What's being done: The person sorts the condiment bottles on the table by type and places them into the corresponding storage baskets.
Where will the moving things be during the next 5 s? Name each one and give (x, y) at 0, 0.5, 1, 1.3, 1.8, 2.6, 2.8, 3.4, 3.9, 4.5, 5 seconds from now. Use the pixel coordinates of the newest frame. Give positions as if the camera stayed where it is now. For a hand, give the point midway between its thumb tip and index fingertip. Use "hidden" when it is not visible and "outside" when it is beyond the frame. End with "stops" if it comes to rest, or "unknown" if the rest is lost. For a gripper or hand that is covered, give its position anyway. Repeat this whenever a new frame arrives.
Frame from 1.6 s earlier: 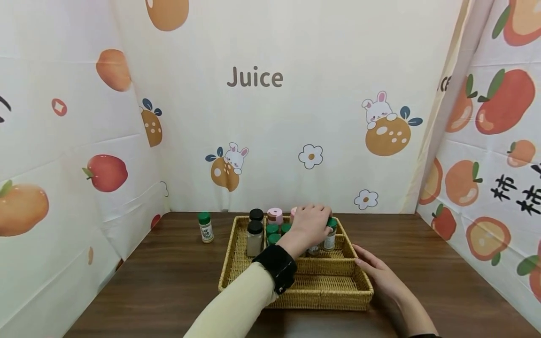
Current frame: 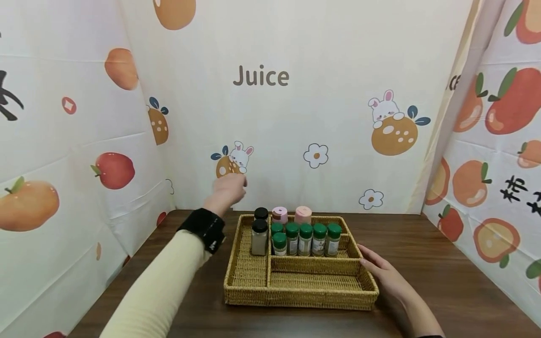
green-capped spice bottle with white and green label: (211, 226) (211, 226) (212, 228) (210, 226) (230, 209) (291, 209) (309, 212) (350, 230) (350, 236) (348, 244) (348, 253)
left hand: (245, 190) (208, 212) (209, 219) (208, 213) (227, 195) (293, 191) (313, 195) (356, 214) (356, 224) (349, 228) (338, 249)

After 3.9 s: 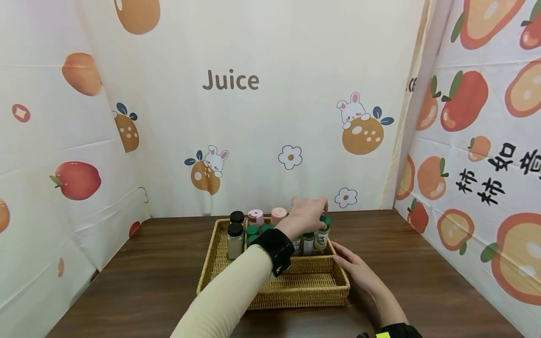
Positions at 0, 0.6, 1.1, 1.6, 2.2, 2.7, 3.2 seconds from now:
green-capped spice bottle with white and green label: (322, 234) (321, 242) (319, 250) (323, 253) (321, 248) (319, 243) (318, 243)
left hand: (328, 221) (322, 226) (312, 247) (330, 253) (326, 247) (324, 238) (325, 236)

